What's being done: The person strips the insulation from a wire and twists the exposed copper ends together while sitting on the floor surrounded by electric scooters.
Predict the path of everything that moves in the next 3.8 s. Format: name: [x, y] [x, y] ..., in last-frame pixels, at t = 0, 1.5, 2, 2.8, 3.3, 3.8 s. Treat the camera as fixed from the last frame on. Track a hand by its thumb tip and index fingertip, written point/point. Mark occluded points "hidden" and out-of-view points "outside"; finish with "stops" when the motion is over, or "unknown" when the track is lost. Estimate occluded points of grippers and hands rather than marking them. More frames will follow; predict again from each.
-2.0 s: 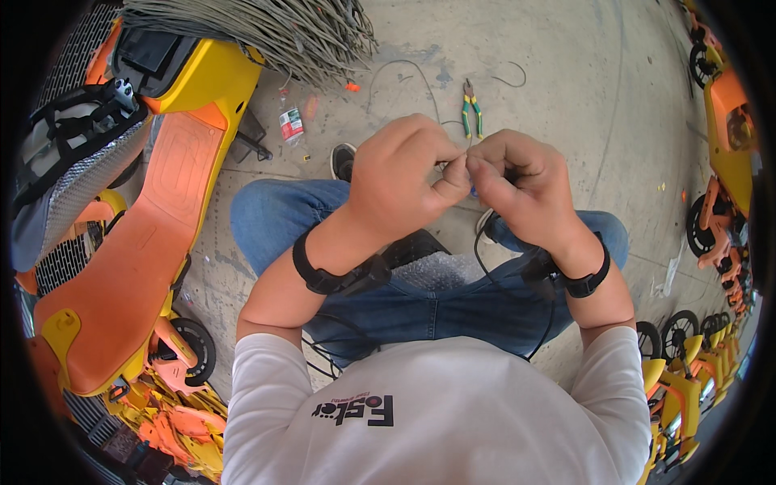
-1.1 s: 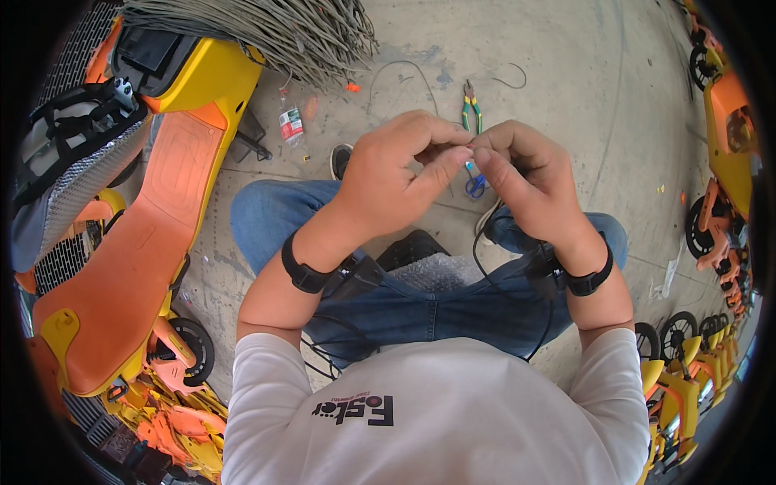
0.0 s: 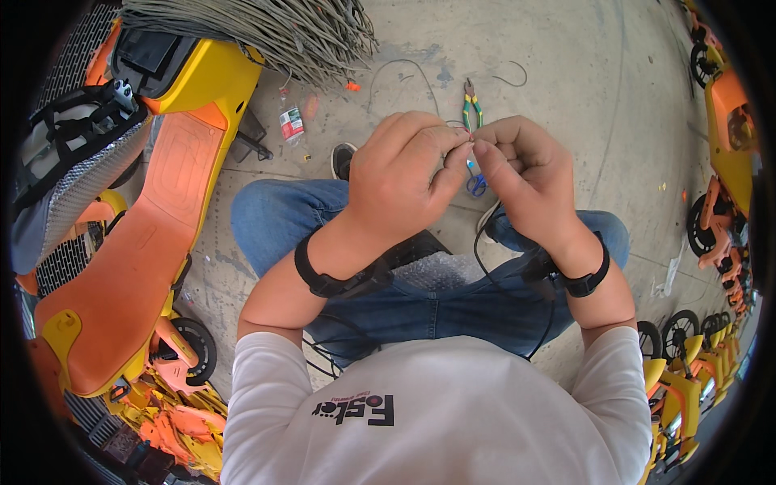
left hand: [459, 151]/[458, 138] [453, 154]/[453, 147] [464, 152]/[468, 137] [452, 148]/[464, 135] [460, 146]/[466, 135] [438, 143]/[438, 140]

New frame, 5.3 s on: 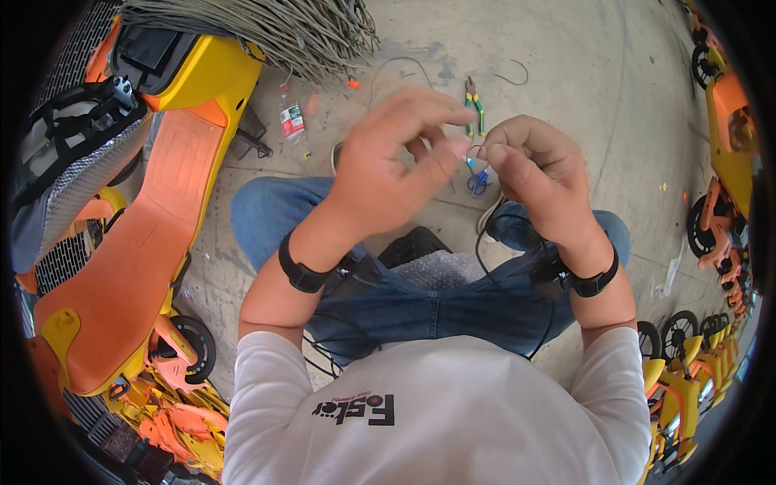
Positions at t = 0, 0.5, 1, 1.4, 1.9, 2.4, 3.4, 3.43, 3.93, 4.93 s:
short thin red wire: [475, 147] [479, 152] [475, 160] [476, 155] [470, 147] [470, 136] [458, 116] [459, 119] [476, 132] [479, 143]
left hand: [448, 133]/[450, 123] [460, 155]/[468, 140] [454, 159]/[468, 148] [454, 156]/[470, 147] [450, 150]/[463, 142] [444, 141]/[446, 138] [433, 119]/[433, 105] [435, 116]/[434, 102] [460, 140]/[463, 128] [464, 153]/[464, 142]
right hand: [496, 153]/[485, 155] [492, 155]/[481, 166] [487, 160]/[478, 167] [487, 166]/[482, 166] [481, 156]/[470, 154] [503, 122]/[484, 127] [497, 124]/[475, 133] [497, 124]/[477, 131] [487, 146]/[480, 138] [490, 150]/[487, 154]

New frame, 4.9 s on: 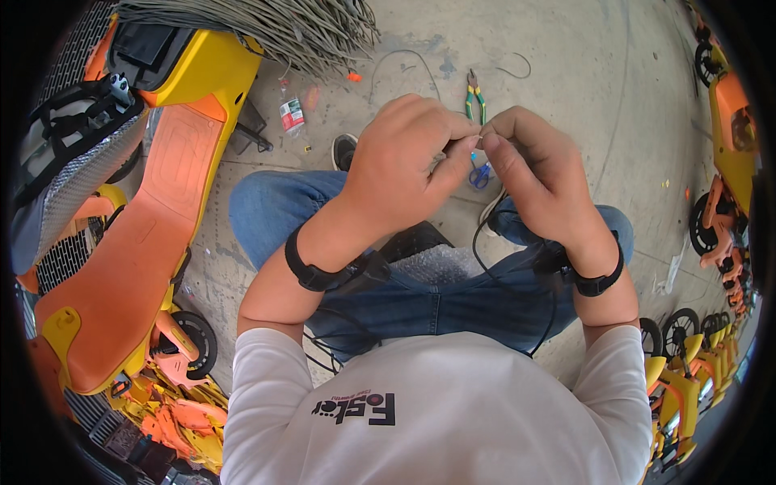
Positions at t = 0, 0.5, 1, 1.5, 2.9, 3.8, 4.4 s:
short thin red wire: [480, 136] [475, 154] [484, 157] [486, 139] [472, 156] [479, 150] [475, 133]
left hand: [465, 146]/[465, 134] [446, 160]/[449, 158] [447, 164]/[447, 162] [461, 152]/[462, 139] [453, 162]/[462, 147] [459, 164]/[457, 155] [449, 137]/[447, 120]
right hand: [491, 143]/[488, 147] [499, 148]/[480, 165] [515, 148]/[493, 170] [517, 138]/[505, 133] [485, 165]/[482, 162] [498, 155]/[483, 154] [487, 147]/[480, 143]

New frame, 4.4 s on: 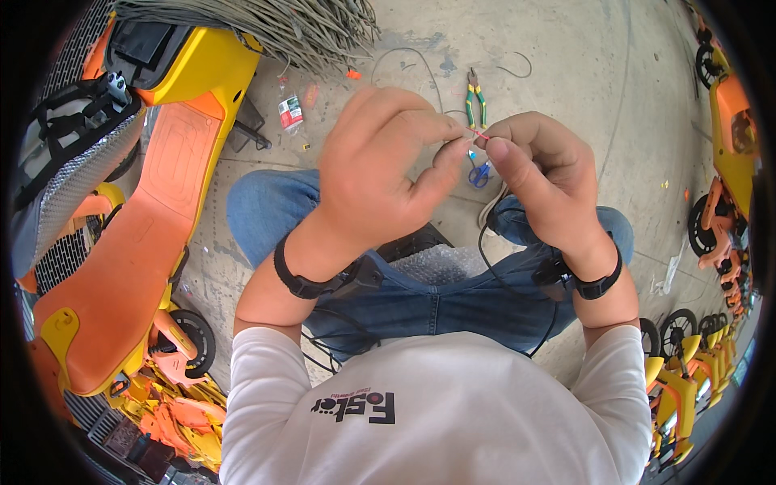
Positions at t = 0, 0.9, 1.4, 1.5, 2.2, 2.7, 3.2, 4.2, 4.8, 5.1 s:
short thin red wire: [480, 136] [464, 145] [458, 133] [457, 131] [458, 126] [479, 130] [478, 137] [475, 126] [468, 123] [467, 126]
left hand: [454, 139]/[453, 123] [445, 146]/[448, 138] [442, 136]/[435, 134] [441, 134]/[434, 132] [434, 113]/[438, 122] [456, 134]/[449, 121] [463, 145]/[470, 130] [459, 141]/[459, 130] [453, 132]/[457, 133] [446, 137]/[449, 137]
right hand: [491, 149]/[485, 145] [484, 163]/[473, 142] [487, 157]/[474, 138] [487, 155]/[474, 138] [486, 145]/[468, 148] [490, 144]/[478, 144] [487, 151]/[476, 142] [489, 147]/[477, 134] [480, 155]/[477, 137] [484, 158]/[475, 143]

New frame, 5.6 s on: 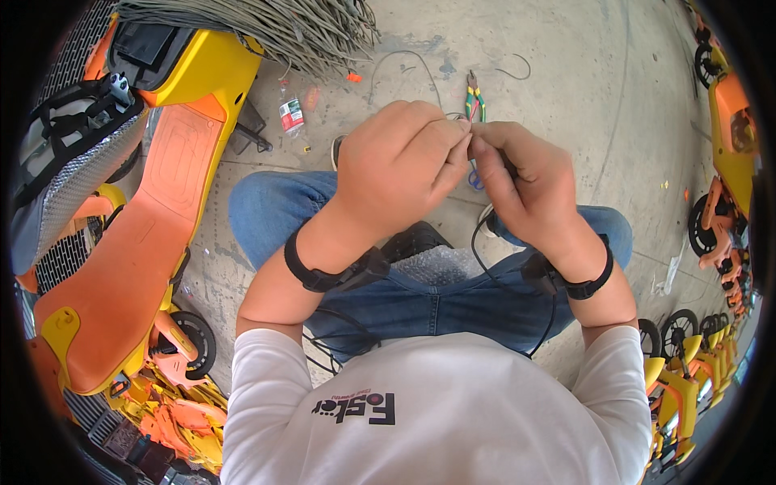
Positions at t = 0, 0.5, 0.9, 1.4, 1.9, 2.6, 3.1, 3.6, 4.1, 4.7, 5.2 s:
short thin red wire: [469, 126] [457, 131] [472, 126] [465, 125] [464, 129] [470, 127] [477, 133] [469, 144] [468, 140] [460, 139] [476, 145]
left hand: [454, 138]/[458, 128] [439, 133]/[435, 130] [458, 140]/[458, 132] [454, 139]/[456, 135] [463, 140]/[464, 113] [452, 119]/[440, 101] [459, 142]/[470, 128] [453, 151]/[456, 144] [450, 146]/[451, 141] [437, 133]/[435, 132] [468, 137]/[462, 159]
right hand: [479, 151]/[473, 138] [478, 160]/[468, 145] [482, 151]/[478, 135] [480, 160]/[474, 136] [490, 144]/[482, 140] [491, 144]/[481, 146] [484, 154]/[485, 145] [476, 163]/[478, 156] [482, 162]/[482, 158] [488, 157]/[486, 156] [491, 165]/[489, 164]

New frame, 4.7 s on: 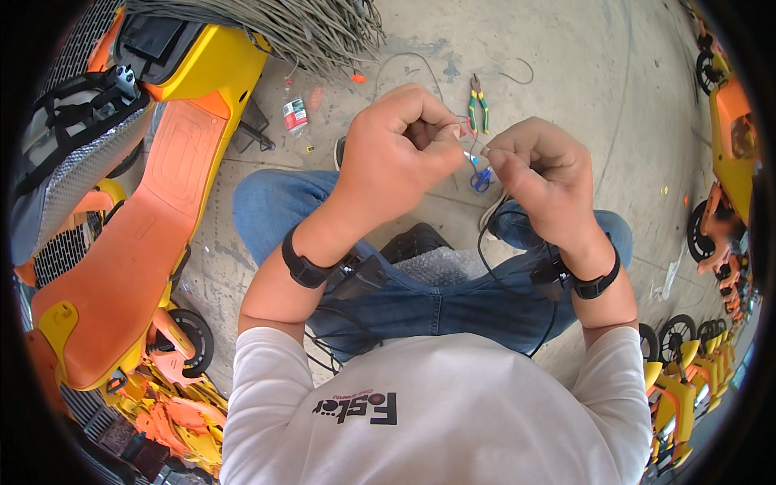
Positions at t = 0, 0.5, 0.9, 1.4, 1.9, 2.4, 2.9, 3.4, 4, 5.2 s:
short thin red wire: [469, 141] [485, 147] [474, 137] [517, 107] [499, 141] [493, 152] [490, 130] [480, 132] [464, 134] [487, 128]
left hand: [446, 135]/[444, 133] [478, 139]/[471, 161] [453, 112]/[454, 142] [383, 66]/[393, 89] [486, 148]/[494, 129] [473, 159]/[479, 142] [474, 142]/[472, 125] [465, 141]/[469, 132] [441, 128]/[441, 125] [476, 132]/[471, 132]
right hand: [496, 159]/[494, 158] [499, 167]/[497, 166] [505, 163]/[498, 162] [551, 135]/[540, 138] [539, 145]/[526, 150] [507, 151]/[502, 161] [499, 145]/[495, 137] [490, 153]/[491, 138] [491, 161]/[489, 150] [475, 151]/[473, 160]

